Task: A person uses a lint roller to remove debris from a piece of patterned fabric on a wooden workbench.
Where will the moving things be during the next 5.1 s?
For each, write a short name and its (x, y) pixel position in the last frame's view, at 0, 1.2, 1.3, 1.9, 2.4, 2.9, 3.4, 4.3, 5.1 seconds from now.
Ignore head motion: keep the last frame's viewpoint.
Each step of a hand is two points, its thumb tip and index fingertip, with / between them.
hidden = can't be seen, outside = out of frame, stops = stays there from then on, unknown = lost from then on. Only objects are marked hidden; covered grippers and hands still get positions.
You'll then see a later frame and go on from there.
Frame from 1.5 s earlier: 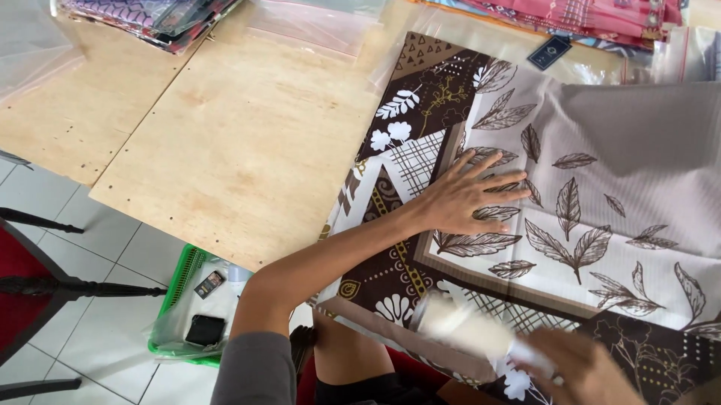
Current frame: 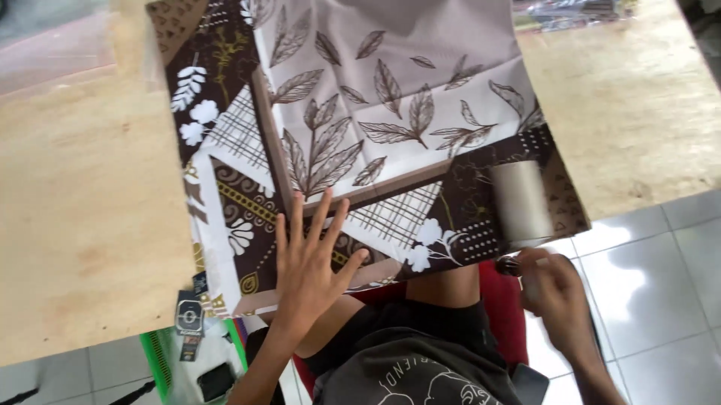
white lint roller: (523, 210) (402, 146) (400, 144) (471, 112) (443, 127) (413, 134) (390, 155) (540, 145) (482, 227)
left hand: (368, 253)/(346, 198) (410, 284)/(374, 245) (338, 313)/(314, 296) (415, 283)/(438, 297) (343, 154)/(327, 101) (350, 158)/(329, 102) (352, 160)/(330, 100) (371, 203)/(354, 123) (382, 228)/(379, 144)
right hand: (528, 265)/(517, 269) (427, 205)/(415, 202) (424, 196)/(413, 200) (480, 171)/(471, 161) (460, 179)/(446, 172) (438, 189)/(424, 184) (420, 197)/(409, 195) (522, 209)/(513, 203) (508, 289)/(484, 276)

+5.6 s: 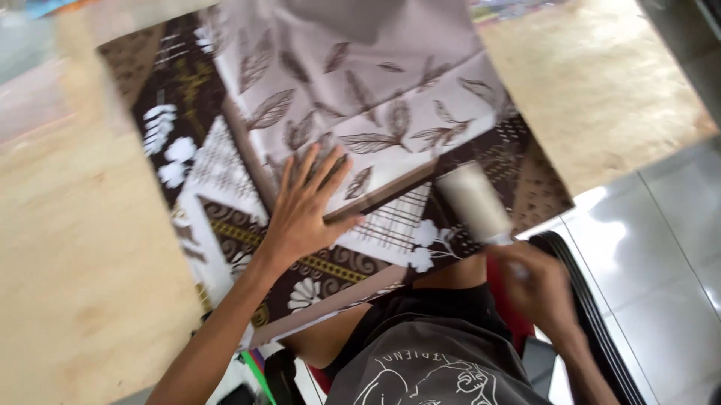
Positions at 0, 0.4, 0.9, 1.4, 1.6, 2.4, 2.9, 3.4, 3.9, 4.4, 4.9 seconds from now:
white lint roller: (478, 207) (416, 168) (353, 294) (362, 213) (402, 180) (460, 203) (417, 255) (470, 232) (580, 152) (467, 108) (424, 121)
left hand: (364, 222)/(355, 160) (274, 152)/(287, 133) (254, 141)/(283, 127) (320, 211)/(299, 168) (332, 235)/(303, 186) (330, 256)/(297, 208) (332, 256)/(299, 210) (333, 257)/(300, 210) (324, 245)/(295, 200) (314, 183)/(291, 133) (312, 183)/(289, 131)
right hand: (512, 264)/(491, 251) (443, 207)/(459, 185) (398, 282)/(392, 271) (408, 257)/(391, 252) (447, 228)/(425, 217) (482, 262)/(468, 259) (456, 306)/(438, 302) (507, 284)/(491, 283) (566, 217)/(548, 204) (469, 165)/(460, 162) (442, 175)/(432, 171)

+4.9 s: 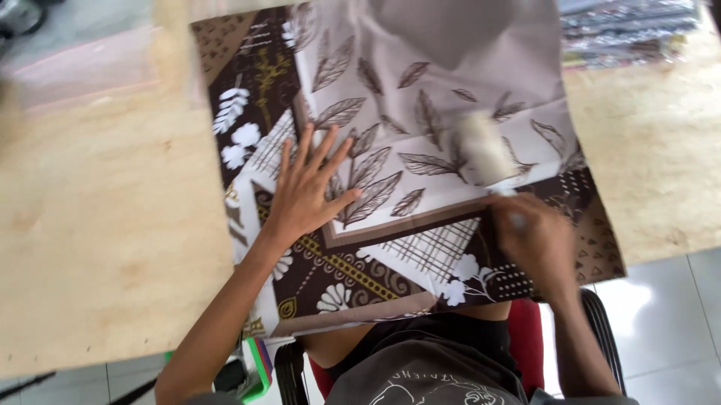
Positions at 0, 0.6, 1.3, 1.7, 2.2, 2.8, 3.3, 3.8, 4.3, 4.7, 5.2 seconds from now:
white lint roller: (487, 154) (324, 196) (284, 306) (282, 237) (283, 233) (282, 259) (278, 314) (358, 298) (570, 258) (607, 246) (422, 178)
left hand: (363, 192)/(351, 138) (248, 121)/(292, 116) (240, 118)/(285, 119) (244, 121)/(288, 118) (245, 121)/(287, 118) (244, 124)/(287, 120) (258, 132)/(290, 127) (310, 277)/(301, 238) (354, 284)/(334, 234) (355, 282)/(334, 233) (372, 192)/(354, 131)
right hand: (493, 211)/(484, 205) (373, 217)/(362, 198) (334, 288)/(323, 287) (333, 245)/(315, 235) (332, 244)/(315, 233) (330, 268)/(317, 252) (352, 345)/(325, 365) (388, 354)/(380, 365) (553, 326)/(537, 323) (599, 310)/(577, 300) (457, 221)/(436, 214)

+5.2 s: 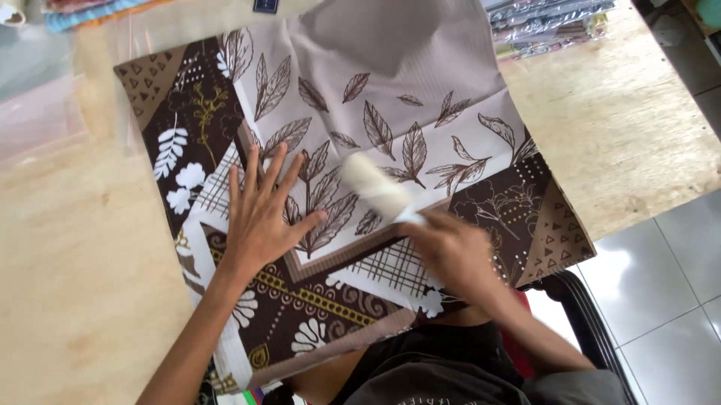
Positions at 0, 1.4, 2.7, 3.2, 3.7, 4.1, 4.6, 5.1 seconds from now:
white lint roller: (380, 191) (421, 180) (467, 214) (457, 251) (467, 269) (599, 233) (615, 235) (596, 232)
left hand: (330, 214)/(303, 154) (330, 221)/(302, 151) (353, 276)/(347, 190) (353, 278)/(349, 191) (353, 279)/(349, 191) (352, 279)/(350, 192) (351, 278)/(347, 192) (349, 275)/(342, 191)
right hand: (421, 230)/(400, 226) (458, 227)/(438, 218) (493, 265)/(478, 257) (488, 308)/(470, 301) (501, 318)/(475, 317) (583, 292)/(581, 291) (598, 298)/(583, 291) (581, 294)/(574, 276)

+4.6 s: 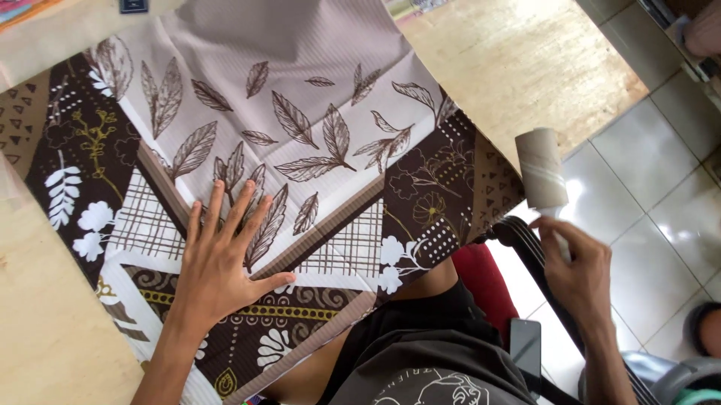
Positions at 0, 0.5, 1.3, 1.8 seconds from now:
white lint roller: (543, 174) (526, 175) (426, 93) (418, 100)
left hand: (296, 282)/(269, 195) (293, 280)/(263, 196) (285, 264)/(236, 186) (283, 265)/(232, 187)
right hand: (540, 237)/(526, 235) (524, 238)/(516, 223) (441, 147)/(455, 131) (433, 152)/(445, 131)

